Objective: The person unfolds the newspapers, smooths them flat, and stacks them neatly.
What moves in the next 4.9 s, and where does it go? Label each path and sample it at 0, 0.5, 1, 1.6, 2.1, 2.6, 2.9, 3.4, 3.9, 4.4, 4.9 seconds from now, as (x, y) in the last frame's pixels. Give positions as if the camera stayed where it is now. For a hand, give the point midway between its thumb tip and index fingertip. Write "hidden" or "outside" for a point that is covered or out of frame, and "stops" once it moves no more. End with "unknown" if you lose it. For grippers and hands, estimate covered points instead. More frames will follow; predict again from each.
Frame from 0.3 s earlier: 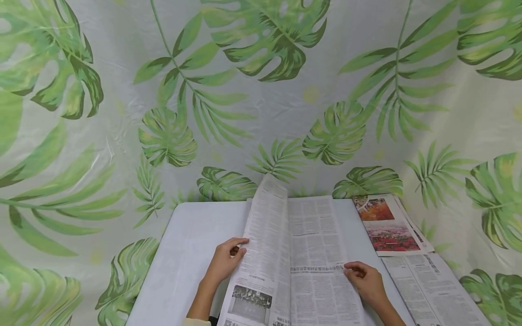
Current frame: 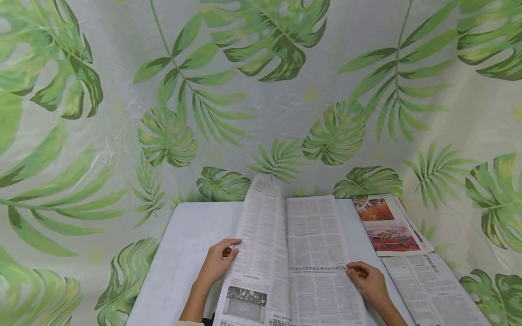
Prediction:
black-and-white newspaper: (288, 261) (285, 261) (281, 261) (275, 261) (270, 262) (266, 261) (263, 261) stops
left hand: (244, 244) (235, 246) (226, 251) (212, 257) (201, 266) (190, 269) (183, 269) (173, 273) (160, 278) (152, 282) (150, 280)
right hand: (349, 266) (352, 266) (355, 265) (356, 268) (356, 269) (359, 269) (359, 269) (362, 269) (366, 270) stops

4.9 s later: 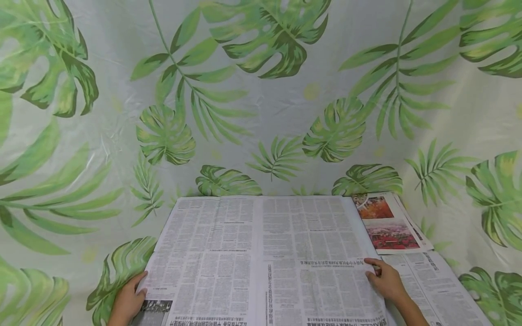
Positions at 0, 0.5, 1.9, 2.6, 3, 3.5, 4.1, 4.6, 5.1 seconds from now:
newspaper with colorful flower photos: (388, 222) (388, 222) (388, 222) (388, 223) (388, 223) (388, 222) (386, 221) (379, 218) (361, 216)
left hand: (150, 279) (152, 277) (199, 257) (224, 256) (222, 260) stops
right hand: (368, 264) (367, 263) (373, 240) (376, 240) (378, 243) (381, 245) (380, 237) (378, 231) (365, 231)

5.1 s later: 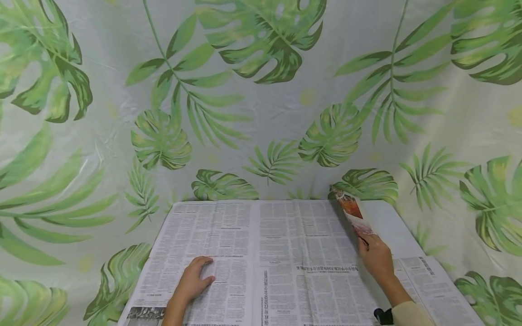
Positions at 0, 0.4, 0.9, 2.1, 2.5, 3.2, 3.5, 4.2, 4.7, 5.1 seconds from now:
newspaper with colorful flower photos: (357, 220) (341, 220) (321, 226) (293, 250) (290, 252) (290, 252) (291, 252) (278, 253) stops
left hand: (218, 267) (219, 267) (228, 267) (266, 261) (270, 266) (271, 268) (272, 269) (262, 268) (259, 270) (264, 274)
right hand: (361, 235) (349, 236) (327, 244) (281, 270) (298, 262) (325, 259) (321, 262) (307, 266) (305, 271) (304, 277)

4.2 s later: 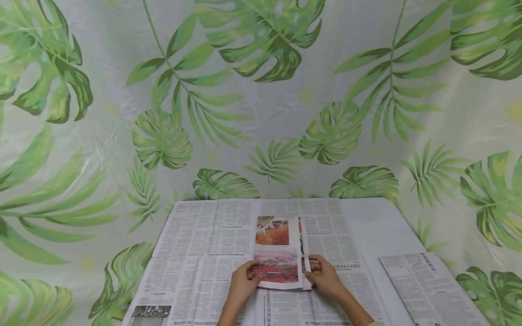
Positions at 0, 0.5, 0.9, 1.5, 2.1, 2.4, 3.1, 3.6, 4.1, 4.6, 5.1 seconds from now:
left hand: (264, 266) (261, 268) (266, 272) (292, 274) (302, 280) (302, 280) (297, 280) (283, 273) (274, 270) (269, 263) (261, 260)
right hand: (309, 263) (307, 269) (306, 274) (305, 274) (304, 274) (304, 274) (303, 275) (304, 275) (308, 277) (313, 276) (317, 276)

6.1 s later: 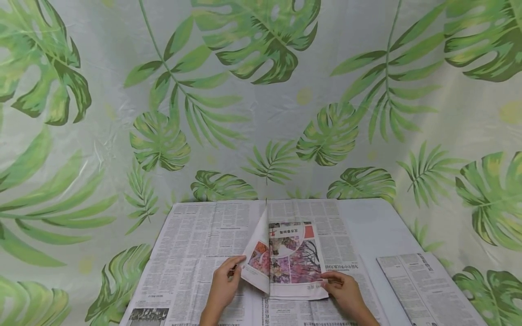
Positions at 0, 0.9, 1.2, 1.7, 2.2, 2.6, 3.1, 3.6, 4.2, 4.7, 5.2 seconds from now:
left hand: (247, 260) (235, 265) (234, 268) (230, 276) (230, 281) (232, 279) (233, 280) (232, 277) (238, 280) (234, 276) (233, 272)
right hand: (323, 278) (331, 281) (333, 281) (333, 283) (332, 284) (331, 284) (333, 281) (334, 281) (336, 280) (337, 278) (333, 278)

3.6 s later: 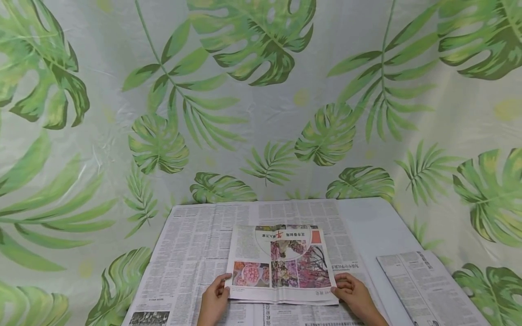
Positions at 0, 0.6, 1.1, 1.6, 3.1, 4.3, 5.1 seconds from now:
newspaper with colorful flower photos: (277, 262) (277, 262) (275, 263) (274, 264) (275, 265) (274, 272) (275, 276)
left hand: (233, 279) (238, 282) (234, 277) (233, 274) (231, 273) (220, 259) (221, 248)
right hand: (335, 281) (336, 280) (337, 277) (333, 278) (336, 272) (336, 264) (336, 259)

